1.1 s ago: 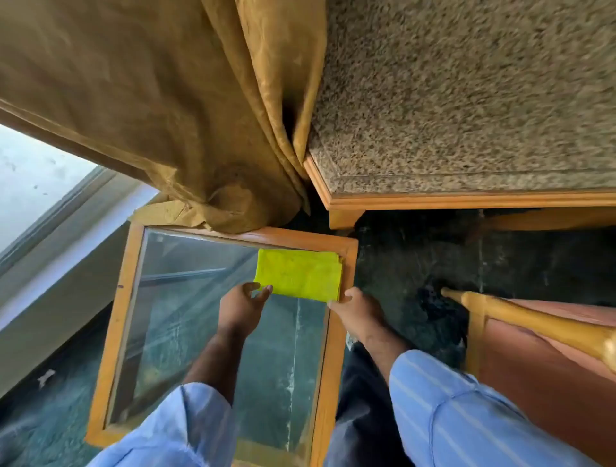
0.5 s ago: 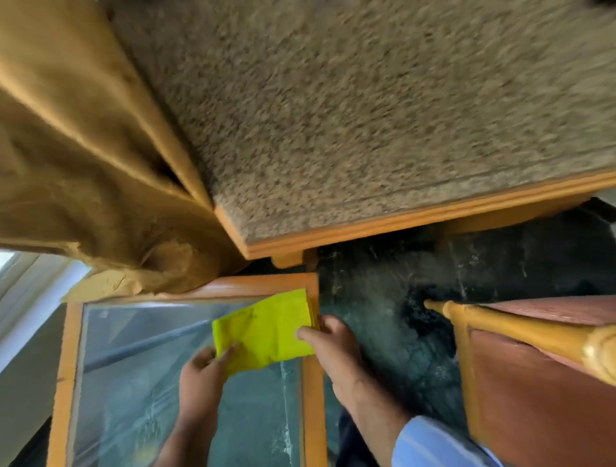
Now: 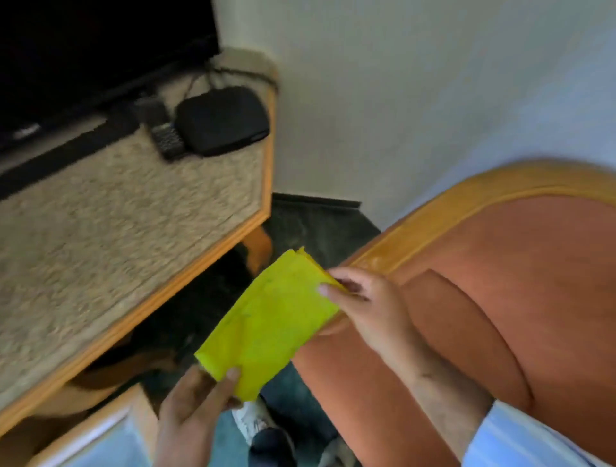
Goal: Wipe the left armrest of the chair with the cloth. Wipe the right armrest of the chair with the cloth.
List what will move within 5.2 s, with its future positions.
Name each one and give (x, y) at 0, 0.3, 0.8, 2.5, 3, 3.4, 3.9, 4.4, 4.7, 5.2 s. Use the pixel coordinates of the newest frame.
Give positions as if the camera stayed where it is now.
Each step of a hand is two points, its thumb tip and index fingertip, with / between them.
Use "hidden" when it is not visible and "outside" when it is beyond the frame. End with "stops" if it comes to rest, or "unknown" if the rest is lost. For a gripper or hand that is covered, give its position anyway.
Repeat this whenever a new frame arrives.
folded yellow cloth: (271, 323) (380, 250) (381, 254) (397, 241) (488, 265) outside outside outside outside outside
left hand: (254, 365)/(248, 351) (347, 279)/(342, 281) (392, 291)/(388, 252) (422, 215)/(409, 217) (517, 229)/(500, 213) unknown
right hand: (329, 284)/(331, 273) (419, 234)/(422, 220) (427, 206)/(439, 183) (370, 274)/(375, 287) (479, 332)/(497, 346) outside outside outside outside outside

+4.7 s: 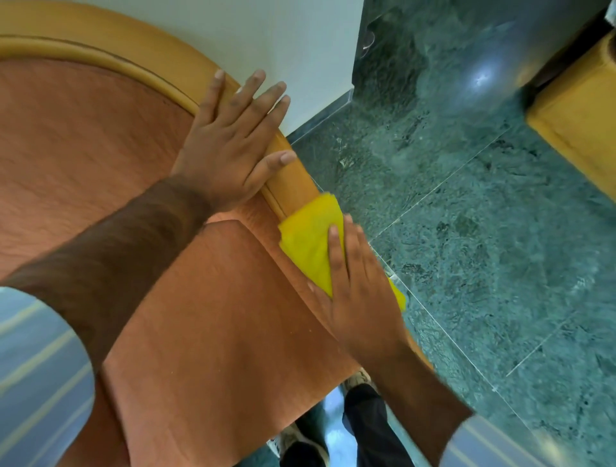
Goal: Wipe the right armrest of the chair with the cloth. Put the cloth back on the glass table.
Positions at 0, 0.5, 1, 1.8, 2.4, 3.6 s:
folded yellow cloth: (332, 258) (375, 324) (336, 267) (368, 309) (83, 399) outside
left hand: (291, 149)/(280, 94) (293, 158)/(279, 93) (294, 159)/(280, 96) (336, 267)/(302, 264) (21, 449)/outside outside
right hand: (310, 279)/(340, 230) (342, 323)/(369, 277) (316, 282)/(346, 236) (388, 330)/(405, 324) (123, 373)/(142, 336) outside

